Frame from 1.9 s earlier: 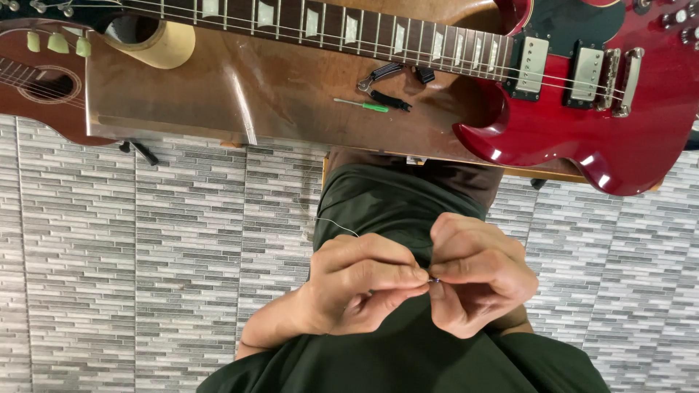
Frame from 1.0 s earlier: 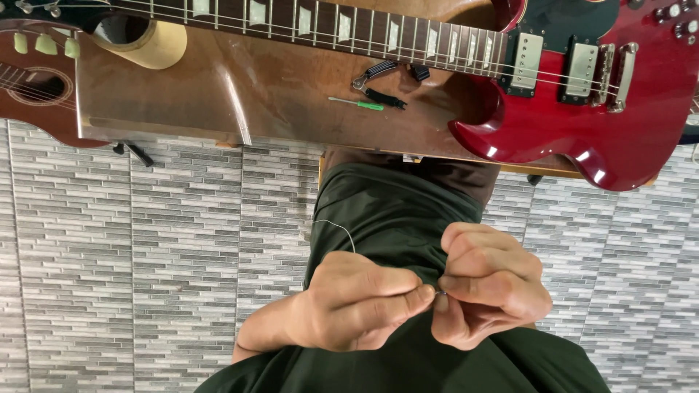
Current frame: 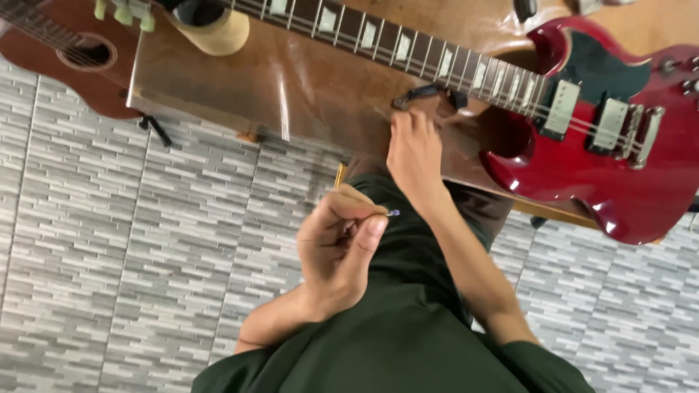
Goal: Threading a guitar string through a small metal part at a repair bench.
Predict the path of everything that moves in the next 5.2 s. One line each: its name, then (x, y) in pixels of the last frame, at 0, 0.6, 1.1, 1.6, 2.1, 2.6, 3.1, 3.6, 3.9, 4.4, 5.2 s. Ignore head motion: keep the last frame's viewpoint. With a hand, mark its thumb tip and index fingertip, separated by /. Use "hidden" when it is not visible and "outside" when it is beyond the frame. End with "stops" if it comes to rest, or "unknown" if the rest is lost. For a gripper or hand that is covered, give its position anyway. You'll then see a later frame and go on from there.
small purple string ball end: (394, 213) (482, 232) hidden hidden hidden (531, 202) (525, 249) (565, 277) (572, 296) (571, 304) (562, 288)
green-handled small screwdriver: hidden hidden hidden hidden hidden hidden hidden hidden (617, 310) (574, 304) (571, 293)
left hand: (378, 216)/(381, 213) (466, 237)/(460, 235) (130, 245)/(46, 245) unknown
right hand: (401, 124)/(400, 124) (489, 248)/(485, 225) (578, 214)/(557, 211) (557, 198)/(548, 200) (547, 193)/(533, 192) (534, 205)/(529, 193) (521, 254)/(519, 232) (599, 311)/(558, 261) (565, 303)/(572, 282) (559, 305)/(563, 283) (562, 301)/(559, 278)

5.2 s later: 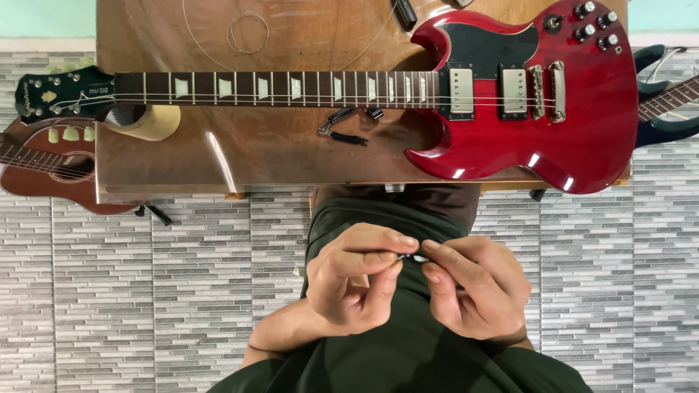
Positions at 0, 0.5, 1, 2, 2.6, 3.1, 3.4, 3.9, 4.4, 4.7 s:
small purple string ball end: (408, 257) (403, 251) (400, 252) (400, 244) (401, 249) (409, 251) (407, 252) (411, 271) (404, 278) (404, 281)
green-handled small screwdriver: (422, 259) (421, 259) (409, 257) (398, 243) (400, 249) (452, 241) (448, 251) (457, 280) (446, 294) (446, 286)
left hand: (392, 261)/(388, 264) (390, 257)/(384, 256) (392, 256)/(396, 242) (393, 244)/(397, 235) (400, 250)/(398, 240) (410, 261)/(401, 252) (400, 252)/(397, 251) (406, 271)/(388, 269) (401, 276)/(376, 284) (398, 281)/(377, 285)
right hand: (433, 268)/(433, 247) (432, 267)/(432, 251) (424, 266)/(425, 254) (414, 243)/(427, 255) (416, 238)/(424, 260) (425, 269)/(433, 235) (415, 261)/(417, 247) (420, 275)/(423, 261) (415, 286)/(414, 271) (414, 286)/(418, 274)

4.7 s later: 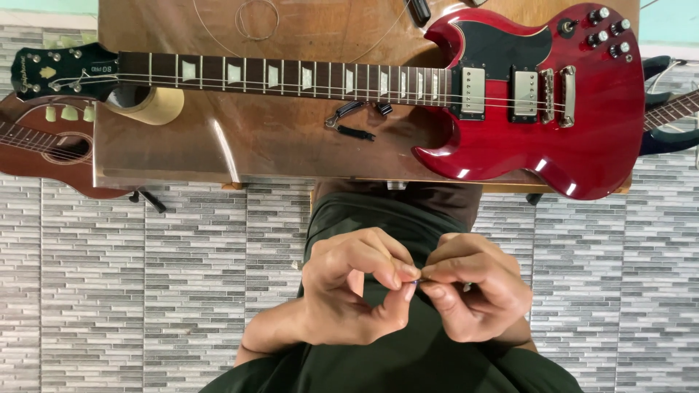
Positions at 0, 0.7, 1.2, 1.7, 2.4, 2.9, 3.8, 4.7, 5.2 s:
small purple string ball end: (418, 281) (418, 264) hidden hidden (308, 194) (296, 203) (342, 238) (344, 216) (335, 168)
green-handled small screwdriver: (467, 287) (459, 261) (368, 151) (379, 125) (385, 133) stops
black string winder and cutter: (355, 120) (355, 120) (355, 120) (355, 120) (338, 143) (322, 165) (345, 233) (343, 213) (340, 169)
left hand: (411, 280)/(393, 283) (409, 269)/(397, 249) (295, 194)/(299, 192) (298, 200)/(296, 194) (312, 198)/(308, 192) (305, 209)/(295, 202) (348, 256)/(339, 242) (348, 232)/(341, 216) (339, 176)/(334, 162)
right hand: (428, 286)/(431, 273) (429, 266)/(422, 267) (375, 159)/(370, 150) (386, 140)/(384, 126) (345, 127)/(330, 116) (328, 163)/(322, 148) (343, 244)/(341, 199) (353, 198)/(343, 182) (356, 162)/(355, 164)

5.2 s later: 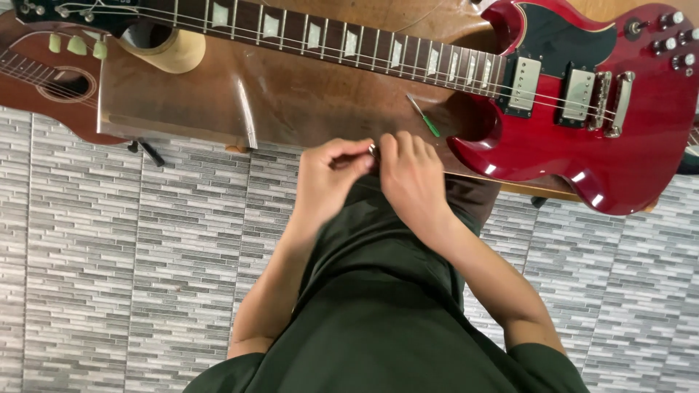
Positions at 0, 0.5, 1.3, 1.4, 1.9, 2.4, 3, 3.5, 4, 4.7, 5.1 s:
small purple string ball end: (370, 150) (364, 112) (391, 192) (389, 198) (395, 214) (402, 231) (401, 225) (404, 238) (405, 207) (399, 216) (332, 187)
black string winder and cutter: (377, 152) (372, 114) (357, 96) (355, 97) (374, 115) stops
left hand: (373, 159)/(370, 143) (364, 121)/(360, 109) (390, 204)/(393, 183) (390, 211)/(393, 189) (399, 235)/(397, 211) (397, 233)/(384, 229) (399, 236)/(382, 226) (405, 241)/(382, 233) (399, 210)/(375, 232) (398, 225)/(400, 206) (336, 195)/(334, 179)
right hand: (394, 147)/(392, 148) (387, 120)/(386, 109) (349, 102)/(362, 71) (349, 100)/(357, 75) (410, 232)/(398, 223) (411, 226)/(403, 222) (410, 231)/(401, 209) (408, 235)/(407, 235) (410, 203)/(406, 206) (415, 212)/(419, 200) (413, 130)/(410, 125)

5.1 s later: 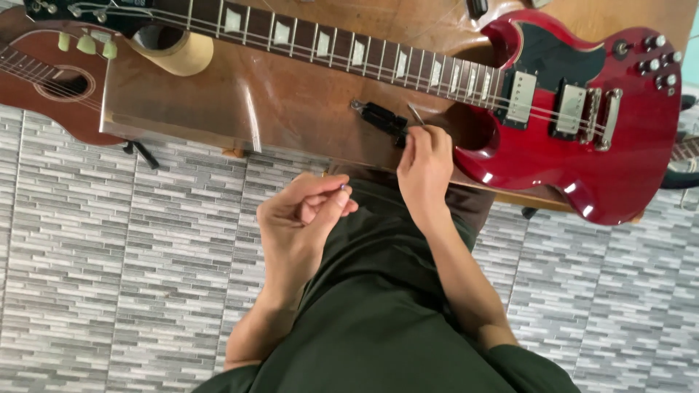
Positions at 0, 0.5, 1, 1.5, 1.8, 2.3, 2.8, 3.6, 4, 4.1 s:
small purple string ball end: (344, 187) (359, 199) (399, 242) (407, 249) (403, 246) (398, 244) (404, 243) (412, 240) hidden hidden
green-handled small screwdriver: (418, 118) (418, 124) (411, 247) (415, 252) (411, 250) hidden hidden (423, 245) hidden hidden
left hand: (347, 195)/(346, 179) (363, 210)/(361, 191) (394, 251)/(398, 234) (400, 258)/(407, 241) (398, 256)/(405, 242) (400, 257)/(400, 246) (403, 249)/(402, 238) (410, 246)/(406, 244) (410, 237)/(403, 247) (411, 237)/(402, 247)
right hand: (417, 136)/(415, 131) (430, 139)/(431, 141) (424, 256)/(414, 225) (425, 259)/(416, 239) (423, 257)/(417, 229) (425, 271)/(405, 237) (423, 244)/(409, 228) (429, 240)/(416, 234) (446, 230)/(417, 236) (441, 229)/(415, 237)

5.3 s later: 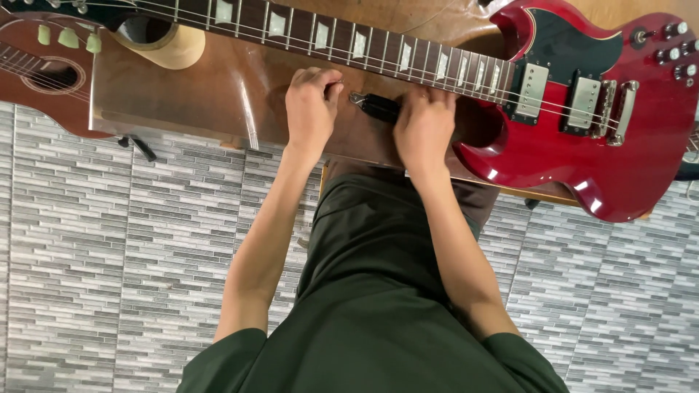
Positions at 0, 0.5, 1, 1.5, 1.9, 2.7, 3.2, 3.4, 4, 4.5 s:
black string winder and cutter: (379, 107) (377, 83) (380, 92) (380, 92) (380, 92) (380, 92) (380, 92) (380, 92) hidden hidden
left hand: (336, 85)/(339, 77) (324, 91)/(325, 87) (142, 107)/(139, 98) (120, 101)/(102, 87) (193, 95)/(186, 91) (378, 145)/(361, 118) (155, 106)/(129, 84) (175, 78)/(105, 57) (169, 82)/(105, 53) (181, 80)/(98, 49)
right hand: (411, 100)/(409, 81) (378, 92)/(389, 78) (308, 131)/(302, 119) (197, 63)/(164, 53) (265, 107)/(261, 100) (456, 97)/(447, 98) outside (159, 61)/(135, 43) (171, 46)/(179, 37) (163, 67)/(178, 50)

